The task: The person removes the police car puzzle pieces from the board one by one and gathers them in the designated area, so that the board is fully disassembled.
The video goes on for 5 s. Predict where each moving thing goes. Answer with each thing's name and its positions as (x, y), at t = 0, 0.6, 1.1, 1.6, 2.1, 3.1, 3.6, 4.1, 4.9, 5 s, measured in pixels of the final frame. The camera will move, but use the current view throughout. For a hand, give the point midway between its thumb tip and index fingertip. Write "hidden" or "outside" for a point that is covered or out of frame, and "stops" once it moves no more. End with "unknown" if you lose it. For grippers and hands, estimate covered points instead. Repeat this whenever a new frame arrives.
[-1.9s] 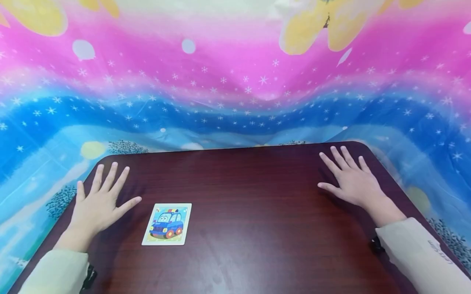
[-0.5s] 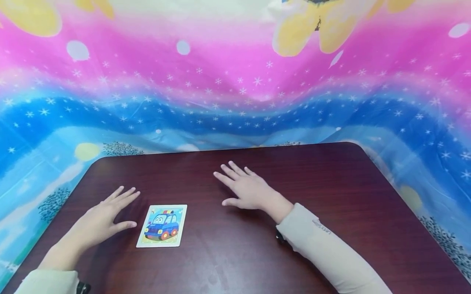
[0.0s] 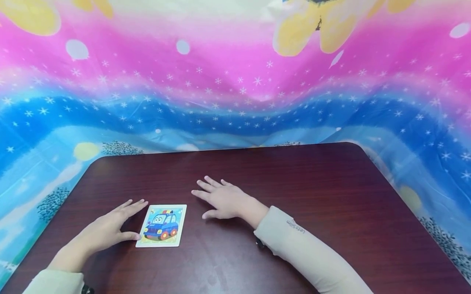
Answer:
police car puzzle board: (162, 225) (164, 226) (169, 226) (178, 225) (191, 223) (217, 220) (232, 219) (245, 219) (256, 218) (256, 218)
light blue corner puzzle piece: (155, 215) (157, 215) (160, 215) (169, 214) (181, 212) (206, 209) (220, 208) (233, 208) (244, 208) (244, 208)
puzzle piece with red siren: (166, 213) (167, 213) (171, 213) (179, 212) (192, 210) (216, 207) (230, 206) (243, 206) (254, 205) (254, 205)
light blue corner puzzle piece: (177, 214) (178, 214) (182, 214) (190, 212) (203, 211) (227, 208) (241, 206) (254, 206) (265, 205) (265, 205)
left hand: (146, 222) (152, 225) (157, 226) (166, 226) (179, 222) (202, 222) (217, 220) (230, 221) (237, 217) (236, 217)

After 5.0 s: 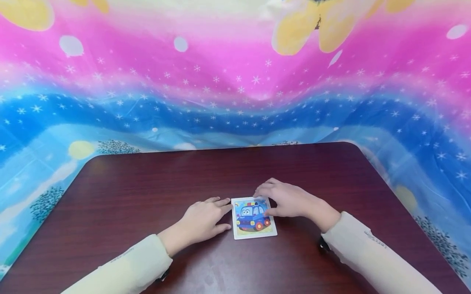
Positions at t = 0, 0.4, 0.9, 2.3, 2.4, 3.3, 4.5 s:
right hand: (261, 208) (248, 208) (245, 210) (243, 210) (243, 209) (243, 204) (241, 204)

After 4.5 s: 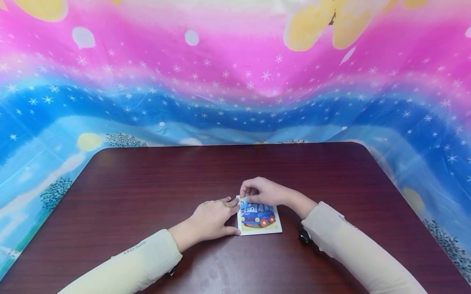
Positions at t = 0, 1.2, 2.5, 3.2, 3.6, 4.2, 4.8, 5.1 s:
light blue corner puzzle piece: (245, 202) (267, 190) (287, 190) stops
right hand: (246, 200) (269, 184) (289, 186) (288, 186) (270, 193) (256, 205) stops

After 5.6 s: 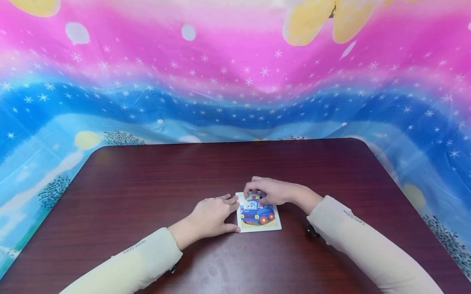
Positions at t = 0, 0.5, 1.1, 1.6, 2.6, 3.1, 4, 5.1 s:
puzzle piece with red siren: (255, 197) (255, 197) (256, 197) (260, 194) (277, 185) (292, 182) (303, 188) (303, 191)
right hand: (254, 202) (256, 200) (257, 197) (260, 193) (280, 183) (295, 180) (306, 185) (299, 184)

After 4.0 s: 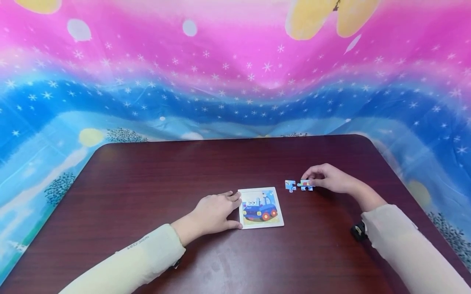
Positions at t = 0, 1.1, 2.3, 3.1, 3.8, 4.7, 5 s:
right hand: (309, 182) (302, 181) (268, 200) (270, 201) (268, 196) (270, 188) (275, 185)

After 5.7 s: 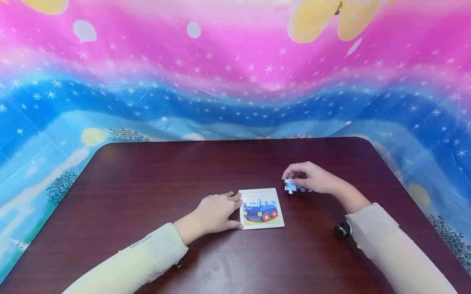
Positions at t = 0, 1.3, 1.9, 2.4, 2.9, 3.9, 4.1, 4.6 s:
light blue corner puzzle piece: (290, 185) (319, 180) (321, 185) stops
right hand: (290, 181) (319, 176) (321, 180) (321, 178) (302, 177) (257, 201) (256, 205) (257, 206)

